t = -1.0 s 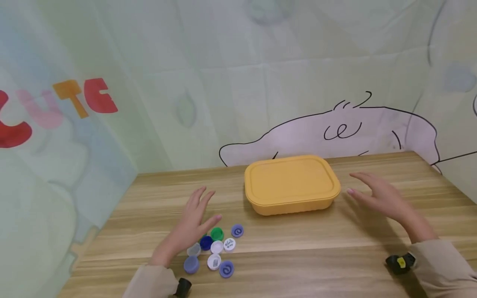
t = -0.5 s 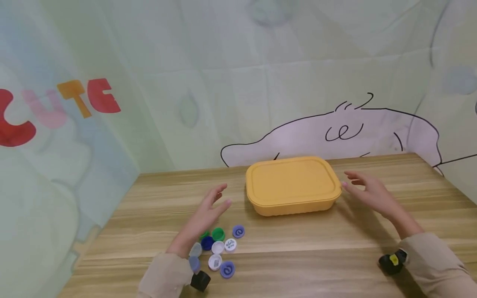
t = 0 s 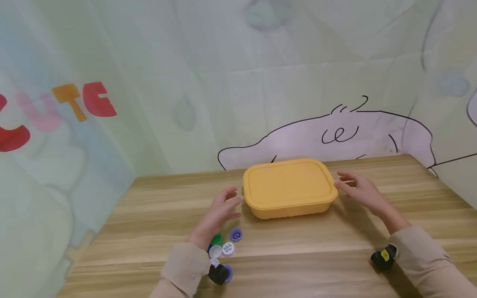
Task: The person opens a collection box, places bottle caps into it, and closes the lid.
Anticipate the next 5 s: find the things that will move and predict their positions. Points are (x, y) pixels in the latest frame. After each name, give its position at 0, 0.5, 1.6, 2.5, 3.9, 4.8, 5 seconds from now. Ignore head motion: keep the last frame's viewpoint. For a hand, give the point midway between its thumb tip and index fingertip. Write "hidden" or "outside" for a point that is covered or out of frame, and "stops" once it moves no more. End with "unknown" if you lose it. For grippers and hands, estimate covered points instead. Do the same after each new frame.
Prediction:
yellow plastic box: (291, 210) (292, 211) (292, 211) (295, 217) (301, 239) (305, 253) (304, 257)
yellow plastic lid: (289, 184) (290, 184) (290, 184) (293, 190) (299, 207) (303, 219) (303, 221)
left hand: (231, 192) (237, 188) (242, 185) (242, 190) (245, 204) (245, 213) (244, 214)
right hand: (326, 176) (320, 172) (311, 171) (314, 176) (322, 192) (327, 203) (327, 205)

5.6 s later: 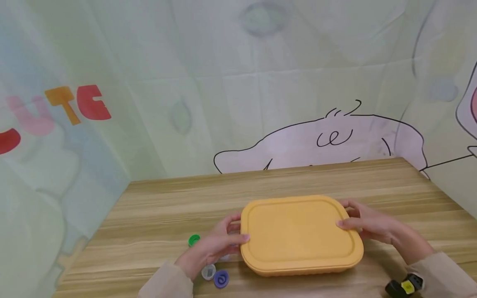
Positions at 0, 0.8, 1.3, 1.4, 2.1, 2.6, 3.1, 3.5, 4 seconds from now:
yellow plastic box: (302, 270) (302, 285) (304, 281) stops
yellow plastic lid: (300, 232) (301, 240) (301, 240) (301, 240) (302, 242) (302, 242) (305, 242) (303, 231) (297, 207)
left hand: (239, 224) (238, 235) (238, 235) (238, 235) (238, 235) (238, 234) (238, 234) (236, 224) (235, 205)
right hand: (326, 215) (328, 220) (332, 219) (332, 219) (333, 221) (334, 221) (336, 219) (333, 209) (326, 189)

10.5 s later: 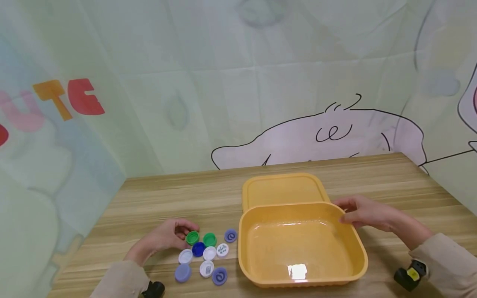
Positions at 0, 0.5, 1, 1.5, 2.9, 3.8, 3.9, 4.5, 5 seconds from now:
green bottle cap: (192, 238) (192, 237) (194, 233) (196, 230) (223, 225) (247, 224) (250, 225) (268, 217) (283, 216)
left hand: (187, 237) (188, 237) (190, 233) (191, 230) (218, 226) (240, 228) (244, 227) (263, 219) (276, 218)

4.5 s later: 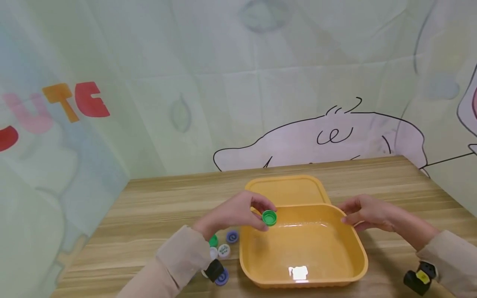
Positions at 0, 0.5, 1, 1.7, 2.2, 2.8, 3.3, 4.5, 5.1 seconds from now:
green bottle cap: (269, 218) (284, 217) (299, 217) (324, 235) (332, 247) stops
left hand: (263, 220) (277, 219) (292, 220) (315, 237) (322, 248) (323, 250) (325, 247) (310, 236) (290, 232)

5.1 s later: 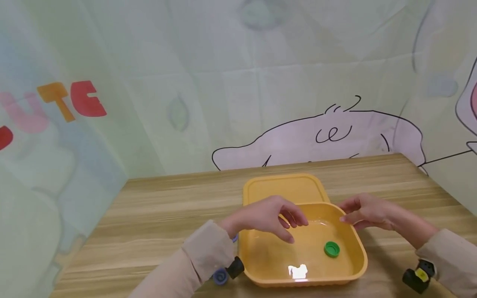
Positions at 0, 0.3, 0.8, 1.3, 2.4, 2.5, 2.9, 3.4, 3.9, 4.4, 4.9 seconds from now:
left hand: (290, 232) (282, 232) (266, 231) (254, 226) (209, 229) (208, 229) (202, 228) (202, 233) (205, 234) stops

